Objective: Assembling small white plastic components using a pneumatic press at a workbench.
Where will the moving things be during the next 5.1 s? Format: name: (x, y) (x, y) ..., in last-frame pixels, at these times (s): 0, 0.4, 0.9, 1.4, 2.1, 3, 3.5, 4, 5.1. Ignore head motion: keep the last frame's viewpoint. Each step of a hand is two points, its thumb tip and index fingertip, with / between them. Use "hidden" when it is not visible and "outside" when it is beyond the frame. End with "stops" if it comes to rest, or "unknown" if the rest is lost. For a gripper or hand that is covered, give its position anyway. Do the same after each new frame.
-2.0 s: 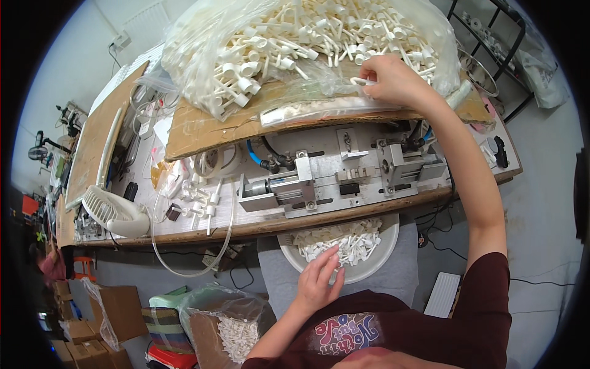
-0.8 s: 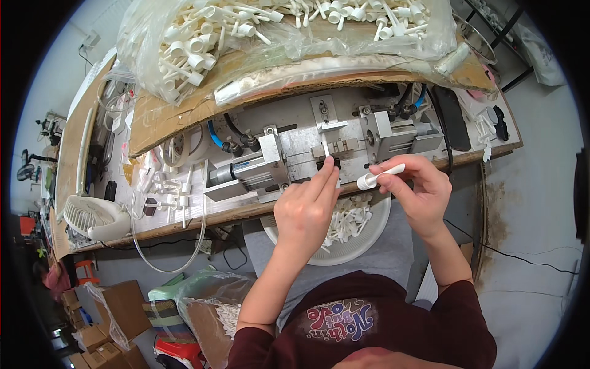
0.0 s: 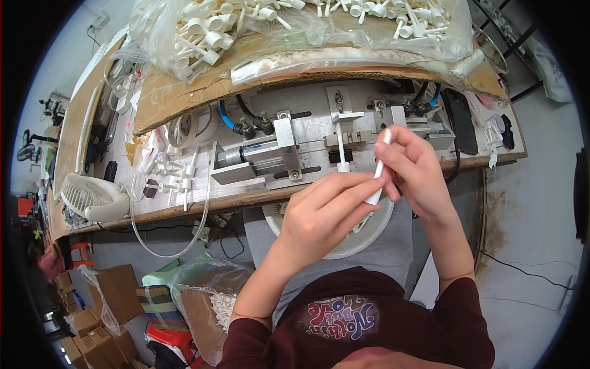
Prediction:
white plastic nozzle part: (379, 171) (339, 137) (337, 134) (344, 178) (407, 208) (371, 203) (355, 176) (339, 136) hidden
white plastic nozzle part: hidden hidden (396, 29) (497, 151) hidden hidden hidden hidden hidden
left hand: (368, 206)/(375, 180) (342, 183)/(344, 167) (342, 181)/(343, 164) (345, 207)/(346, 186) (384, 241)/(400, 211) (347, 247)/(358, 230) (349, 218)/(354, 195) (341, 182)/(345, 164) (363, 257)/(372, 224)
right hand: (379, 141)/(378, 143) (357, 32)/(366, 30) (393, 32)/(389, 29) (499, 136)/(501, 135) (417, 199)/(411, 195) (379, 178)/(371, 187) (370, 167)/(368, 146) (378, 173)/(379, 170) outside

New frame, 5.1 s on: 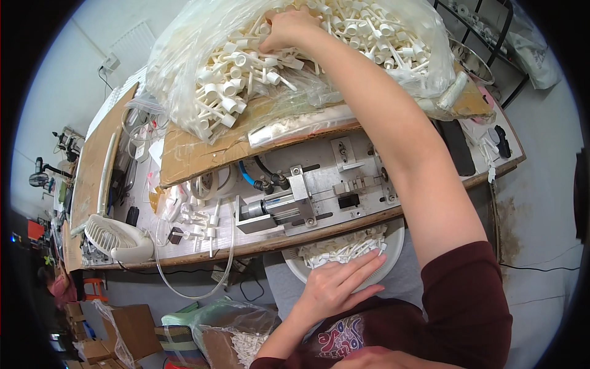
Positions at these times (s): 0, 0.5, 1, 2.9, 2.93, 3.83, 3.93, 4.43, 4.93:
white plastic nozzle part: hidden hidden hidden (330, 196) (330, 195) (346, 182) (346, 182) hidden hidden
white plastic nozzle part: hidden hidden hidden hidden hidden (341, 94) (345, 99) (350, 201) (347, 183)
left hand: (376, 286)/(381, 256) (376, 279)/(383, 254) (323, 116)/(310, 83) (332, 225)/(333, 206) (332, 225)/(333, 206) (353, 220)/(353, 205) (354, 221)/(354, 205) (317, 96)/(306, 87) (329, 125)/(318, 109)
right hand: (273, 50)/(273, 21) (298, 65)/(285, 39) (334, 88)/(308, 70) (357, 221)/(356, 211) (357, 219)/(356, 209) (343, 98)/(339, 90) (348, 108)/(343, 99) (362, 228)/(361, 215) (352, 215)/(353, 203)

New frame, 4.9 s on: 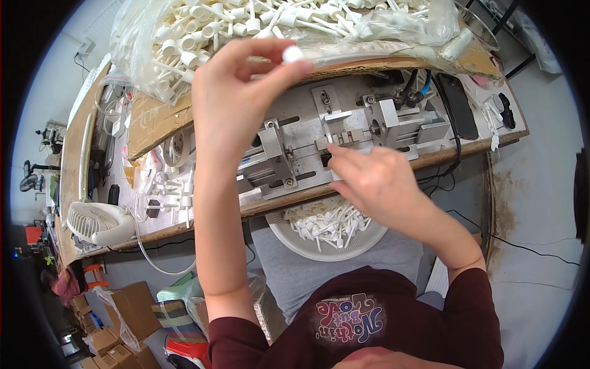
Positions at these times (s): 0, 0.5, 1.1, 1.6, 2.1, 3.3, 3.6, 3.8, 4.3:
white plastic nozzle part: (293, 55) (329, 143) (332, 155) hidden hidden hidden hidden hidden hidden
white plastic nozzle part: hidden hidden (345, 69) (330, 145) (330, 145) hidden hidden hidden hidden
white plastic nozzle part: hidden hidden (367, 18) (406, 116) (372, 171) (333, 175) hidden hidden hidden
white plastic nozzle part: hidden hidden hidden (412, 122) (386, 173) (335, 143) (329, 137) (326, 136) hidden
white plastic nozzle part: hidden hidden hidden hidden hidden hidden (277, 36) (287, 54) (326, 138)
left hand: (301, 68)/(288, 51) (335, 189)/(336, 172) (341, 176)/(317, 128) (340, 187)/(340, 170) (352, 196)/(349, 170) (274, 48)/(269, 33) (284, 41)/(279, 30) (295, 65)/(288, 43) (336, 187)/(335, 167)
right hand: (337, 176)/(337, 162) (314, 25)/(313, 6) (339, 35)/(337, 48) (378, 119)/(373, 110) (382, 167)/(375, 137) (354, 187)/(351, 173) (348, 182)/(348, 175) (340, 181)/(337, 166) (341, 21)/(360, 8)

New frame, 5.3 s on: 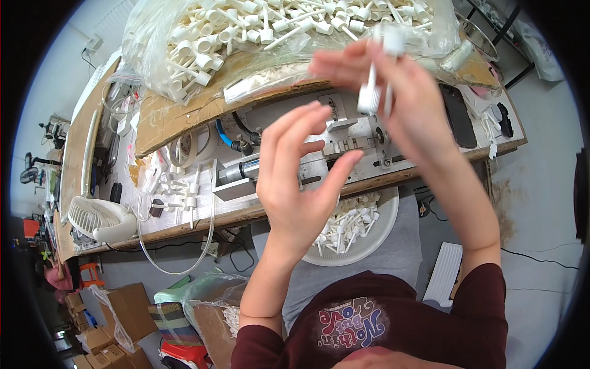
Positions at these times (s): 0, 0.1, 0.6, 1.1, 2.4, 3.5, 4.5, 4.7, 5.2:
white plastic nozzle part: (370, 92) (356, 151) (336, 149) (333, 138) hidden hidden hidden hidden hidden
white plastic nozzle part: (392, 51) (365, 105) (426, 150) (375, 162) (344, 194) hidden hidden hidden hidden
white plastic nozzle part: hidden hidden hidden hidden (312, 32) (343, 167) (338, 155) (338, 155) hidden
white plastic nozzle part: hidden hidden hidden hidden hidden (307, 44) (339, 92) (334, 102) (342, 153)
white plastic nozzle part: hidden hidden hidden hidden hidden (313, 28) (361, 86) (351, 94) (370, 19)
left hand: (353, 156)/(333, 109) (356, 169)/(355, 140) (345, 193)/(345, 176) (345, 178)/(344, 157) (320, 41)/(292, 35) (348, 201)/(350, 178) (348, 176)/(334, 137) (335, 125)/(319, 90) (344, 183)/(344, 161)
right hand: (372, 43)/(338, 50) (349, 103)/(317, 115) (391, 143)/(383, 126) (378, 189)/(379, 168) (324, 27)/(333, 16) (330, 41)/(315, 27) (367, 75)/(348, 60) (355, 91)/(339, 76) (372, 5)/(361, 14)

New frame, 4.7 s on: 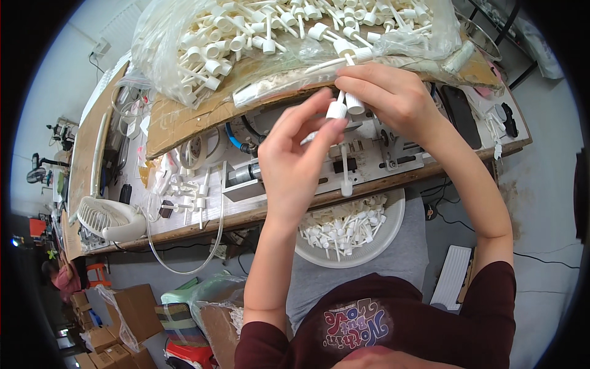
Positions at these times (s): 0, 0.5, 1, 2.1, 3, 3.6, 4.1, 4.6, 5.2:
white plastic nozzle part: (338, 106) (347, 155) (341, 146) (340, 146) hidden hidden hidden hidden hidden
white plastic nozzle part: (354, 98) (371, 24) hidden (411, 122) (341, 144) (348, 165) hidden hidden hidden
white plastic nozzle part: hidden hidden hidden hidden hidden (324, 120) (340, 146) hidden hidden
white plastic nozzle part: hidden hidden hidden hidden hidden hidden (317, 36) (352, 144) (341, 147)
white plastic nozzle part: hidden hidden hidden hidden hidden hidden hidden (367, 132) (386, 144)
left hand: (340, 128)/(324, 95) (349, 184)/(349, 163) (349, 190)/(349, 173) (350, 188)/(350, 172) (354, 50)/(339, 41) (332, 151)/(331, 122) (350, 188)/(350, 171) (352, 192)/(346, 162) (349, 187)/(351, 172)
right hand: (359, 95)/(343, 80) (373, 10)/(363, 20) outside (427, 121)/(394, 103) (359, 189)/(356, 180) (344, 85)/(346, 61) (332, 41)/(329, 31) (367, 151)/(356, 130) (380, 168)/(381, 137)

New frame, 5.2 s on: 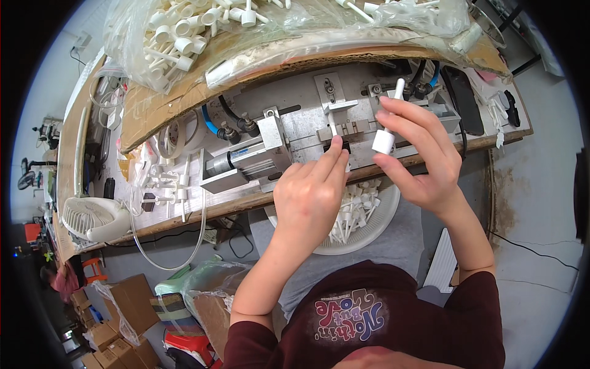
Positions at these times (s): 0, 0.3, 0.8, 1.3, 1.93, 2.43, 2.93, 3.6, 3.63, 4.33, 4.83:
white plastic nozzle part: (387, 127) (370, 142) (335, 128) (332, 125) (337, 150) hidden hidden hidden hidden hidden hidden
white plastic nozzle part: hidden hidden hidden (270, 23) (286, 130) (318, 174) (319, 169) (334, 132) (334, 129) (333, 120) hidden
white plastic nozzle part: hidden hidden hidden hidden hidden hidden hidden outside outside (438, 16) (337, 146)
left hand: (342, 173)/(344, 156) (345, 171)/(342, 153) (253, 19)/(256, 4) (277, 29)/(269, 19) (291, 171)/(291, 140) (322, 210)/(323, 189) (322, 205)/(322, 186) (343, 179)/(344, 161) (342, 176)/(342, 159) (352, 160)/(346, 134) (327, 23)/(288, 15)
right hand: (379, 153)/(381, 119) (373, 173)/(375, 151) (350, 178)/(347, 162) (353, 178)/(347, 165) (289, 11)/outside (232, 9)/outside (277, 14)/outside (330, 5)/outside (333, 2)/outside (439, 22)/(426, 10) (357, 181)/(352, 167)

